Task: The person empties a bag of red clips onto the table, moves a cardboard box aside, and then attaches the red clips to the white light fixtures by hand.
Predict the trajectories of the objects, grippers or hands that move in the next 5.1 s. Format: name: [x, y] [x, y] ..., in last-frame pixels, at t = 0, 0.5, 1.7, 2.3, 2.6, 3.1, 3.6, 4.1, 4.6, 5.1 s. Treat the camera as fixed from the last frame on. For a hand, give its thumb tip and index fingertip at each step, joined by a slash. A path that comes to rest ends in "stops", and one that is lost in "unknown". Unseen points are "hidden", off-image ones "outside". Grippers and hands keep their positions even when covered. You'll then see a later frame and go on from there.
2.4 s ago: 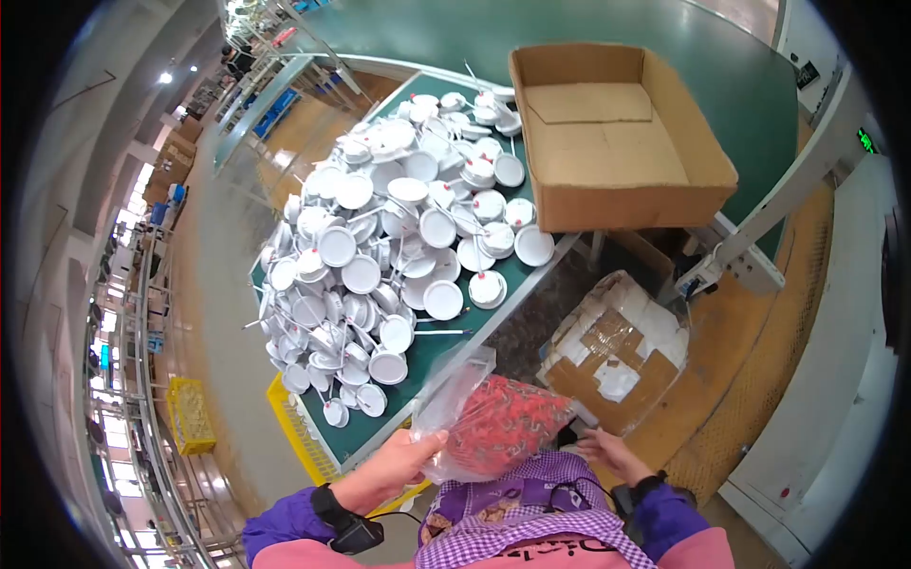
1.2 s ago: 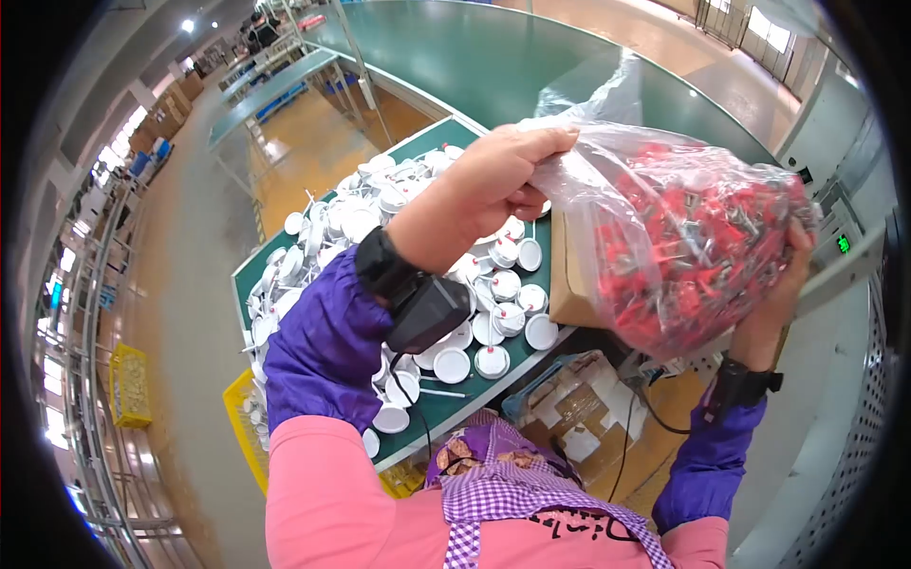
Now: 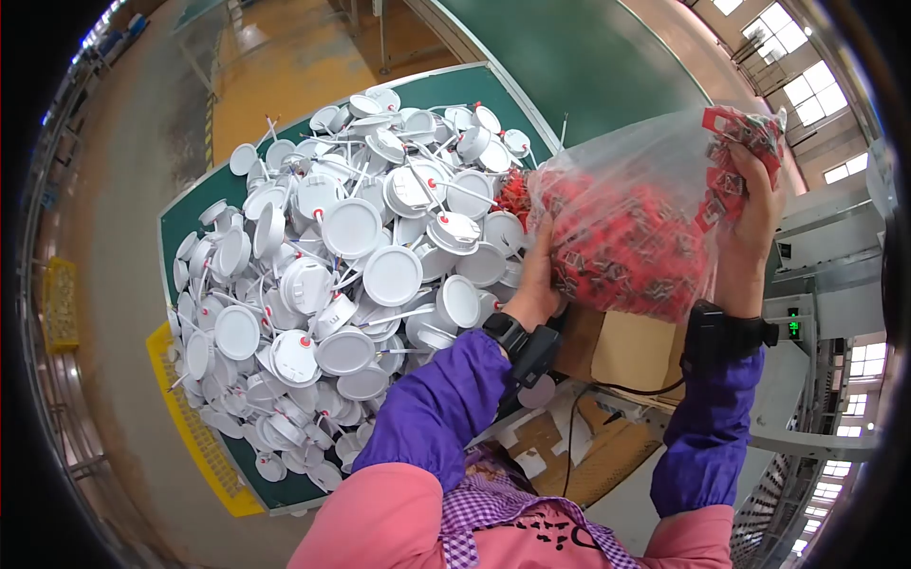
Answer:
clear plastic bag of red clips: [643, 228] [644, 230] [662, 260] [672, 264] [683, 264] [738, 295] [782, 399] [710, 549] outside [438, 497]
left hand: [547, 212]/[575, 218] [551, 236]/[574, 237] [541, 239]/[551, 233] [545, 209]/[550, 200] [566, 180]/[576, 174] [750, 154]/[750, 159] unknown
right hand: [740, 147]/[738, 130] [754, 177]/[758, 153] [813, 282]/[815, 257] [813, 288]/[815, 260] [817, 295]/[825, 280] [811, 358]/[815, 334] [746, 419]/[757, 401] [679, 544]/[700, 500] outside [457, 525]/[455, 514]

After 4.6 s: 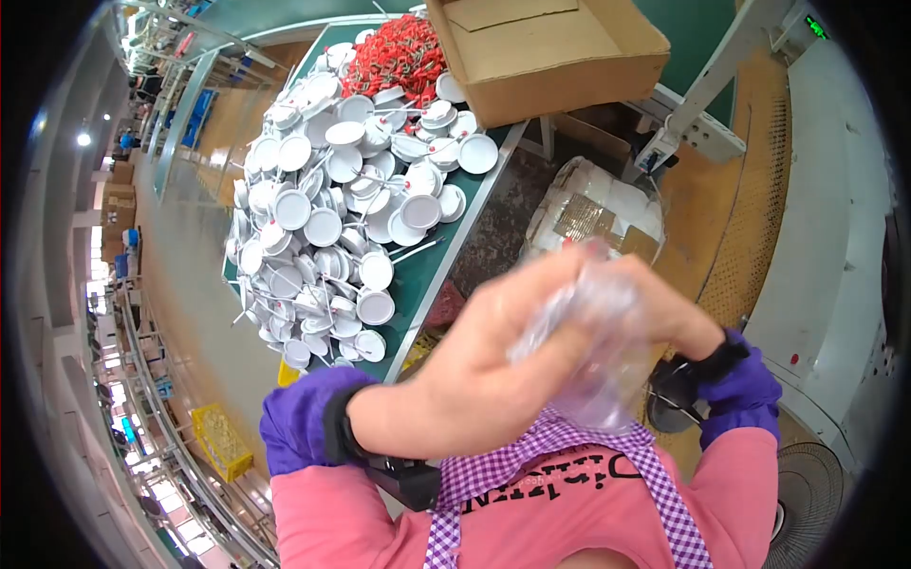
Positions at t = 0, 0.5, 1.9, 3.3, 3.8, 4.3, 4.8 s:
clear plastic bag of red clips: [591, 341] [473, 326] [449, 321] hidden hidden hidden hidden
open shallow cardboard box: [541, 46] [541, 46] [541, 46] outside outside [329, 19] [329, 29]
left hand: [602, 330]/[617, 305] [482, 353]/[483, 340] [477, 361]/[478, 342] [334, 166]/[339, 150] [346, 96]/[353, 93] [363, 76]/[371, 72] [357, 74]/[364, 71]
right hand: [572, 328]/[578, 314] [494, 345]/[491, 334] [605, 274]/[603, 261] outside outside outside outside

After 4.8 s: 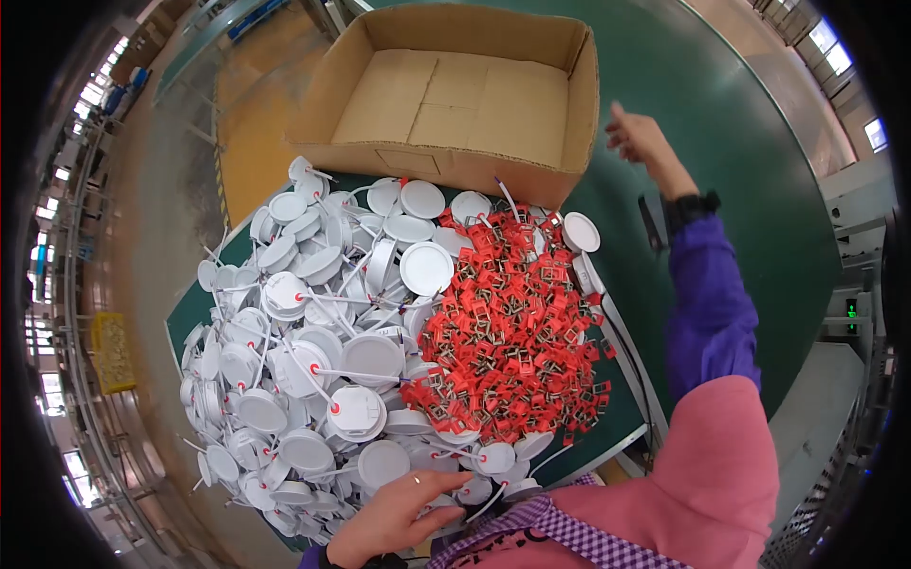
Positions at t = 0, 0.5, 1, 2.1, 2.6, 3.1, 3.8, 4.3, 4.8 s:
white round light fixture with wire: [581, 232] [579, 226] [589, 237] [711, 346] [551, 513] [505, 542] [537, 530] [537, 516] [535, 502]
left hand: [461, 514]/[469, 476] [465, 546]/[470, 514] [522, 556]/[529, 540] [547, 492]/[548, 480] [537, 528]/[527, 523] [517, 545]/[517, 532] [528, 537]/[516, 514] [527, 520]/[526, 499] [528, 511]/[522, 487]
right hand: [608, 108]/[609, 133] [566, 237]/[570, 208] [581, 238]/[590, 211] [751, 332]/[707, 317] [553, 494]/[526, 508] [493, 518]/[479, 521] [595, 446]/[596, 436] [603, 420]/[599, 411] [576, 432]/[574, 427]

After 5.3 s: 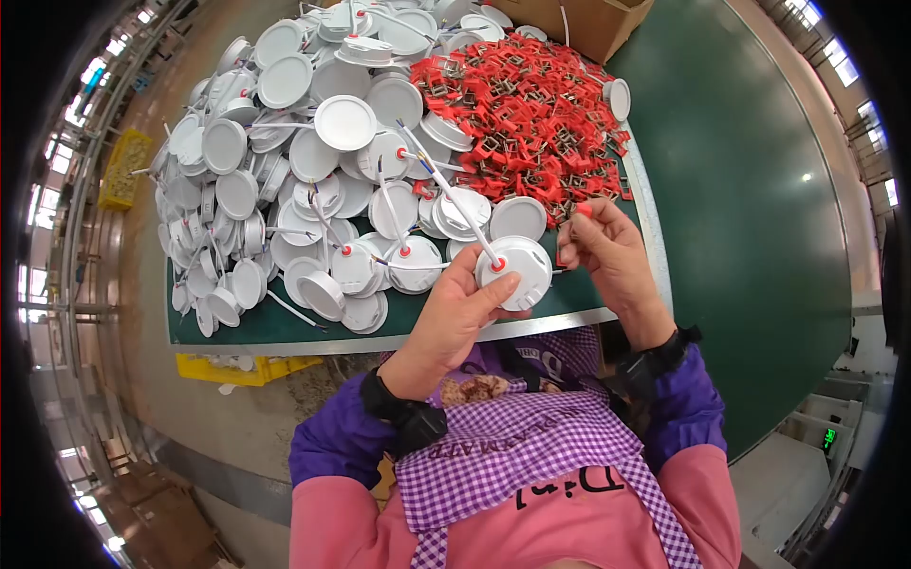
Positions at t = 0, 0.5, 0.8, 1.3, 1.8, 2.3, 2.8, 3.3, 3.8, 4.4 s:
white round light fixture with wire: [514, 273] [506, 267] [504, 261] [510, 260] [506, 256] [505, 251] [498, 286] [462, 284] [499, 285] [505, 265]
red spring clip: [582, 211] [541, 245] [536, 244] [541, 244] [545, 236] [534, 236] [533, 264] hidden hidden hidden
red spring clip: hidden hidden hidden hidden hidden hidden hidden hidden [597, 249] [546, 255]
left hand: [512, 277]/[510, 243] [518, 273]/[508, 242] [516, 272]/[505, 241] [522, 277]/[514, 239] [518, 270]/[504, 233] [513, 268]/[503, 230] [500, 306]/[499, 266] [447, 303]/[434, 251] [495, 298]/[494, 263] [514, 279]/[504, 245]
right hand: [582, 214]/[574, 220] [555, 264]/[550, 244] [546, 267]/[545, 251] [550, 274]/[551, 255] [562, 251]/[561, 238] [541, 263]/[546, 249] [533, 294]/[542, 233] [600, 257]/[599, 242] [597, 259]/[597, 245] [553, 274]/[556, 254]

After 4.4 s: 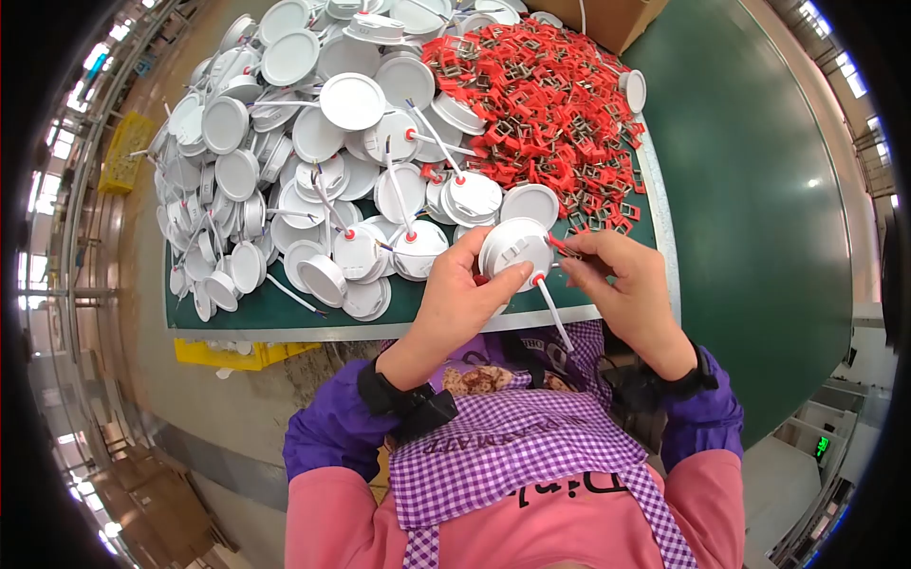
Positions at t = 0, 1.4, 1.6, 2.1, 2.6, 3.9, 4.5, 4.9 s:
white round light fixture with wire: [517, 255] [527, 249] [569, 174] hidden hidden hidden hidden hidden
white round light fixture with wire: [489, 305] [489, 305] [489, 305] [485, 291] [484, 302] [482, 213] [479, 230] [466, 251]
red spring clip: [559, 246] [565, 220] hidden hidden hidden hidden hidden hidden
red spring clip: hidden hidden hidden hidden [581, 222] [527, 213] hidden hidden
left hand: [526, 270]/[516, 234] [536, 268]/[539, 228] [543, 241]/[527, 175] [485, 342]/[495, 281] [490, 329]/[498, 257] [500, 220]/[484, 186] [494, 247]/[484, 205] [480, 269]/[471, 224]
right hand: [566, 266]/[570, 245] [556, 252]/[552, 210] [595, 159]/[590, 152] [632, 143]/[631, 145] [586, 231]/[578, 215] [530, 221]/[527, 211] [520, 238]/[530, 187] [536, 259]/[533, 223]

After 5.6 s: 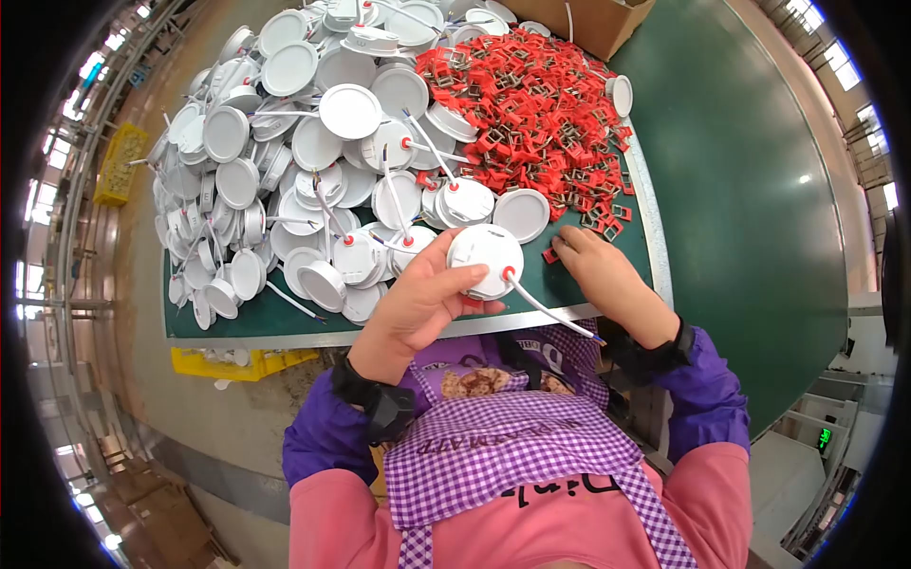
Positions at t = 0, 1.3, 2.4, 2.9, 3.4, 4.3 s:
white round light fixture with wire: [485, 262] [497, 247] hidden hidden hidden hidden
white round light fixture with wire: [521, 215] [521, 215] [526, 214] [490, 196] [418, 167] [511, 229]
red spring clip: [551, 255] [530, 230] hidden hidden hidden hidden
red spring clip: hidden hidden hidden hidden [605, 226] [544, 212]
left hand: [478, 260]/[486, 233] [512, 266]/[507, 230] [529, 247]/[544, 191] [505, 228]/[501, 151] [362, 158]/[416, 127] [527, 243]/[517, 211]
right hand: [567, 263]/[564, 251] [532, 257]/[541, 246] [626, 123]/[626, 128] [585, 225]/[596, 218] [606, 208]/[609, 208] [557, 237]/[552, 224]

